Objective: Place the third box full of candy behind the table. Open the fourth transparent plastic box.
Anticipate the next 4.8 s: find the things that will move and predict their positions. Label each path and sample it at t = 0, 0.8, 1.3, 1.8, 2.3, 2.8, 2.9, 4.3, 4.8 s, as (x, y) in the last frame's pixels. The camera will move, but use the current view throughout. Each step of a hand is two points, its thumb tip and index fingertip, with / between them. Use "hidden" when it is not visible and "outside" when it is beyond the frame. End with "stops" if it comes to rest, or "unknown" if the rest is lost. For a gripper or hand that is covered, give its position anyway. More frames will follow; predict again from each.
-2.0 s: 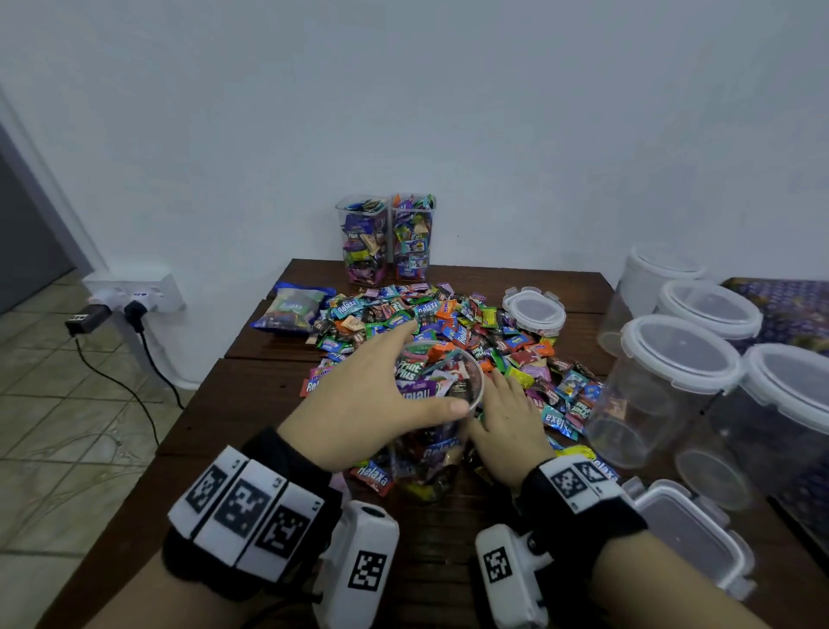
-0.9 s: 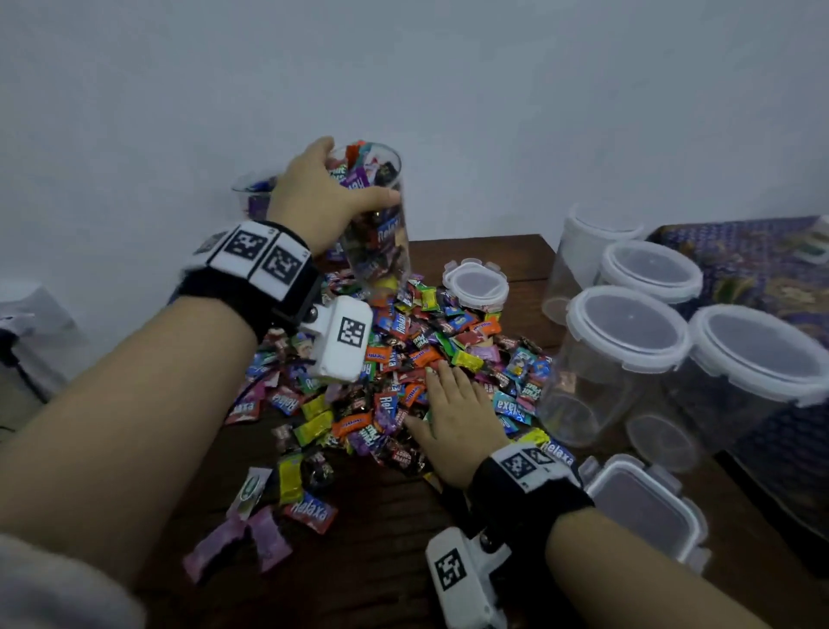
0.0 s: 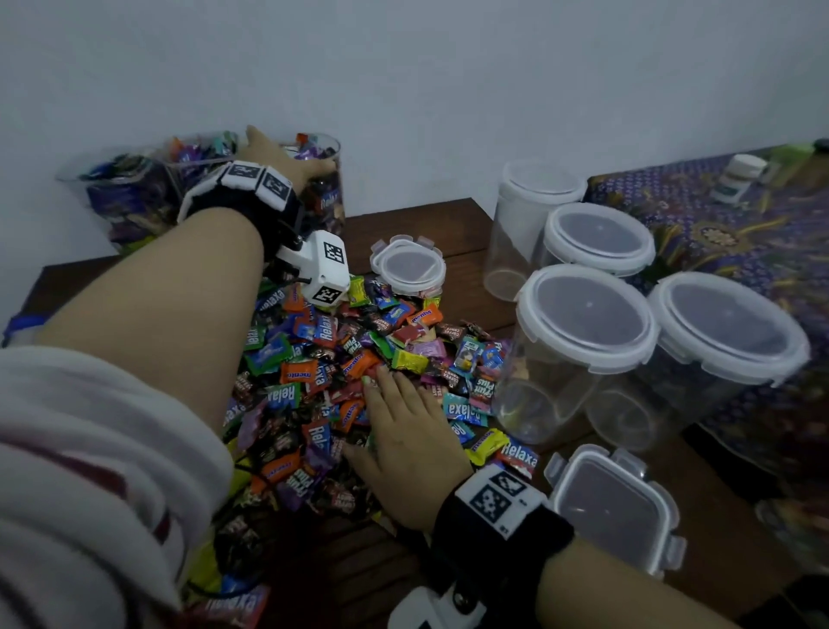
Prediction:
round clear plastic container: (563, 363) (563, 363) (562, 366) (495, 301) (285, 514) (290, 601) (288, 609) (299, 562) (300, 554)
round clip-on lid: (587, 315) (587, 315) (590, 318) (500, 212) (216, 470) (242, 589) (239, 600) (265, 528) (268, 516)
left hand: (333, 160)/(242, 129) (568, 346)/(587, 256) (610, 368)/(581, 264) (530, 295)/(443, 138) outside/(157, 315) outside/(193, 434) outside/(180, 442) (149, 579)/(176, 586) (201, 557)/(183, 578)
right hand: (344, 441)/(365, 374) (339, 423)/(349, 406) unknown

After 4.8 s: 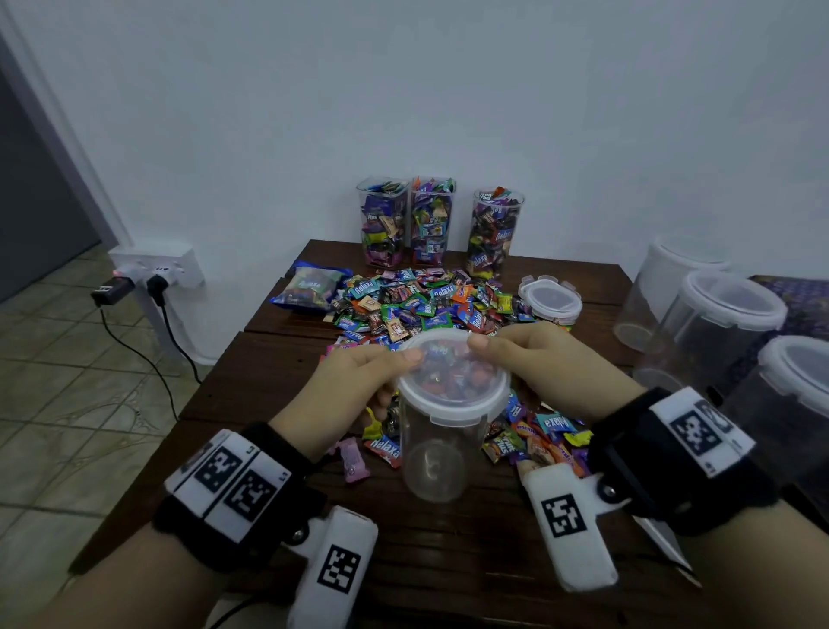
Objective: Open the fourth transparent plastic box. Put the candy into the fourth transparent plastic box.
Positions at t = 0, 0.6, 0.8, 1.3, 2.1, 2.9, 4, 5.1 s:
round clear plastic container: (444, 425) (443, 427) (442, 425) (442, 422) (437, 424) (444, 406) stops
round clip-on lid: (452, 372) (448, 374) (449, 372) (448, 369) (444, 366) (543, 287) hidden (558, 299)
left hand: (436, 356)/(402, 385) (419, 339)/(401, 374) (416, 338)/(401, 372) (410, 335)/(408, 368) (435, 456)/(454, 372) (435, 444)/(443, 359) (377, 378)/(386, 327) (394, 327)/(398, 316)
right hand: (467, 335)/(482, 370) (436, 322)/(443, 362) (466, 325)/(478, 381) (479, 349)/(507, 384) (428, 409)/(448, 330) (524, 292)/(565, 271) (480, 302)/(503, 272) (459, 330)/(453, 315)

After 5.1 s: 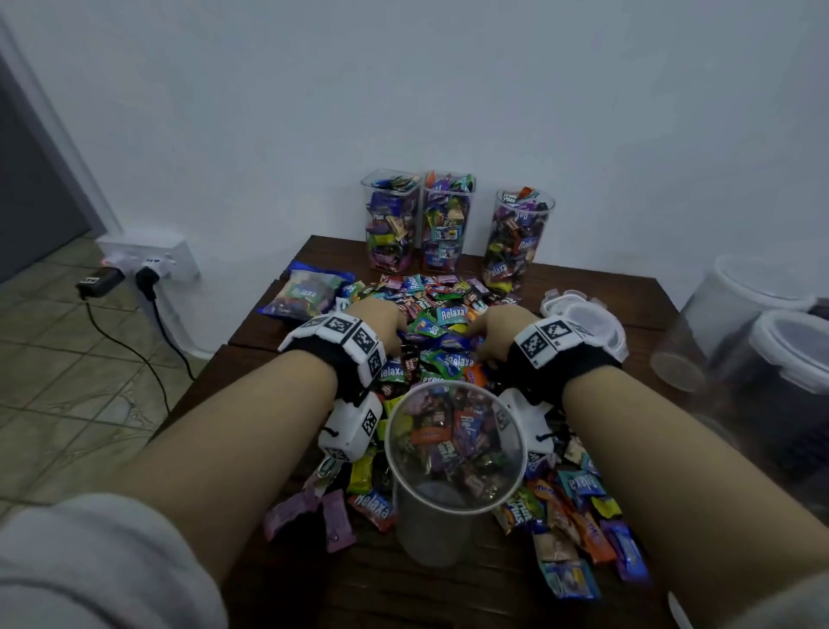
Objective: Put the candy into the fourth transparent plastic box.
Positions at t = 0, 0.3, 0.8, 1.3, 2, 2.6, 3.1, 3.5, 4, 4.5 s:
round clear plastic container: (448, 473) (448, 473) (448, 473) (448, 473) (448, 473) (447, 473) (445, 457) (449, 455) (453, 451) (447, 440)
handful of candies with an orange wrapper: hidden hidden (522, 307) (553, 331) (448, 521) (448, 521) hidden hidden hidden hidden
handful of candies with dark wrappers: hidden hidden (393, 300) (379, 336) (384, 352) (388, 327) (449, 362) (462, 391) hidden hidden
left hand: (397, 348)/(403, 333) (395, 321)/(397, 324) (407, 298)/(410, 300) (392, 333)/(400, 340) (388, 353)/(402, 356) (395, 323)/(410, 326) (475, 363)/(492, 366) (486, 395)/(503, 391) (491, 381)/(510, 375) (382, 375)/(389, 388)
right hand: (471, 356)/(465, 336) (484, 347)/(482, 338) (515, 331)/(510, 319) (528, 377)/(518, 353) (453, 447)/(431, 404) (421, 522)/(502, 357) (420, 503)/(477, 389) (427, 486)/(465, 405) (423, 480)/(477, 376) (558, 538)/(577, 539)

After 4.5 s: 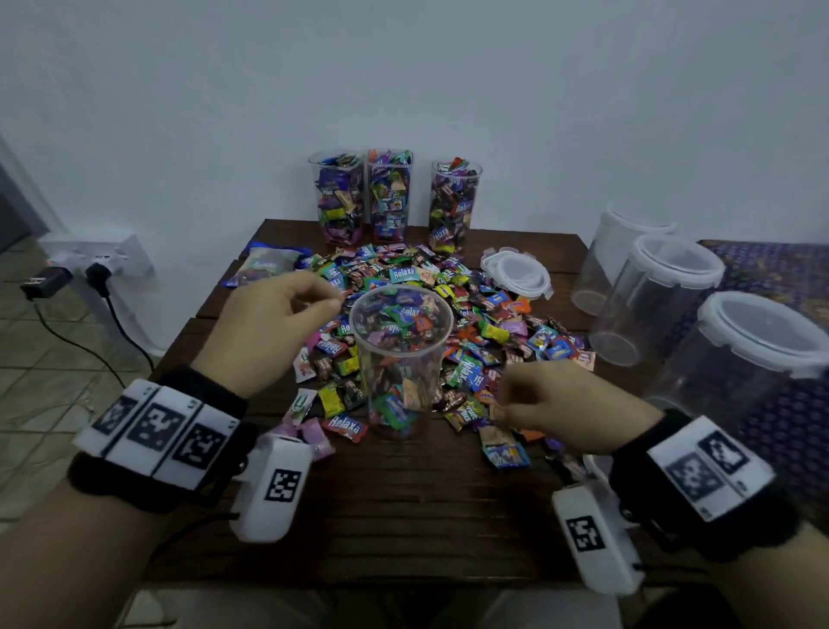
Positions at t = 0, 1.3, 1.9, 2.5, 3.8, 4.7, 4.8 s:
handful of candies with green and tan wrappers: hidden hidden hidden hidden hidden (430, 265) (420, 284)
left hand: (340, 301)/(347, 308) (345, 397)/(337, 410) (356, 379)/(358, 341) (362, 400)/(380, 362) (351, 314)/(356, 316) (341, 259)/(353, 244) (342, 261)/(355, 243)
right hand: (492, 413)/(505, 410) (482, 391)/(482, 400) (456, 388)/(459, 320) (453, 412)/(435, 364) (481, 375)/(466, 386) (434, 245)/(424, 243) (423, 264)/(414, 260)

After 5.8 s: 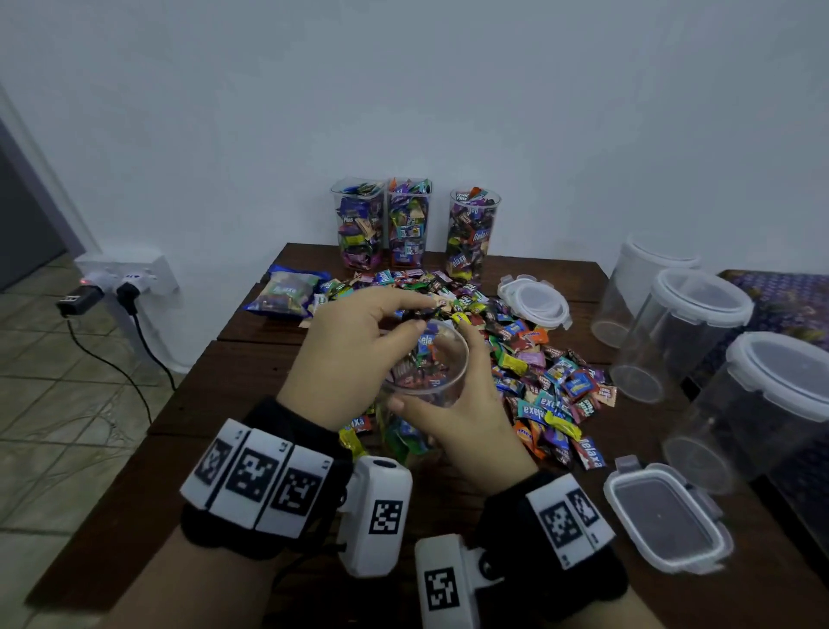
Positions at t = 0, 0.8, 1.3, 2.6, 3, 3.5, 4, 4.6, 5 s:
handful of candies with a yellow-green wrapper: hidden hidden hidden hidden hidden (505, 370) (511, 300) (405, 408) hidden
handful of candies with a pink wrapper: hidden hidden hidden hidden hidden (354, 364) (334, 298) (371, 292) (401, 303)
left hand: (418, 316)/(439, 296) (359, 352)/(338, 325) (368, 449)/(365, 378) (365, 415)/(364, 391) (364, 398)/(355, 404) (360, 369)/(359, 367) (357, 291)/(361, 287) (390, 287)/(394, 282) (418, 303)/(425, 295)
right hand: (386, 410)/(439, 319) (479, 419)/(520, 360) (460, 459)/(467, 380) (487, 406)/(502, 417) (486, 402)/(488, 400) (496, 375)/(493, 367) (496, 304)/(488, 276) (436, 328)/(430, 286) (387, 393)/(448, 309)

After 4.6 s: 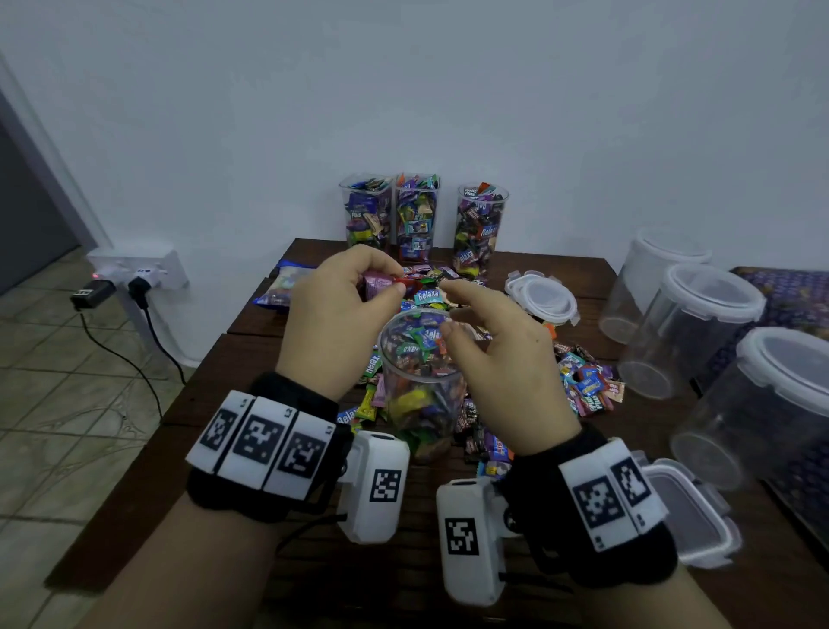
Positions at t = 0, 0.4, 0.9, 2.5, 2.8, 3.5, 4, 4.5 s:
handful of candies with a pink wrapper: (381, 284) (411, 296) (428, 321) hidden hidden hidden hidden hidden
handful of candies with brown wrappers: hidden hidden hidden hidden hidden (501, 315) (473, 265) (433, 329)
handful of candies with a purple wrapper: hidden hidden hidden hidden hidden (357, 294) (361, 274) (365, 279)
left hand: (400, 280)/(404, 275) (428, 296)/(435, 288) (462, 317)/(459, 319) (379, 369)/(376, 364) (384, 350)/(376, 365) (374, 287)/(380, 291) (388, 270)/(394, 270) (394, 275)/(401, 274)
right hand: (445, 320)/(439, 279) (397, 384)/(457, 302) (406, 388)/(444, 323) (457, 386)/(450, 384) (467, 375)/(470, 381) (508, 313)/(504, 313) (477, 260)/(479, 263) (443, 318)/(429, 316)

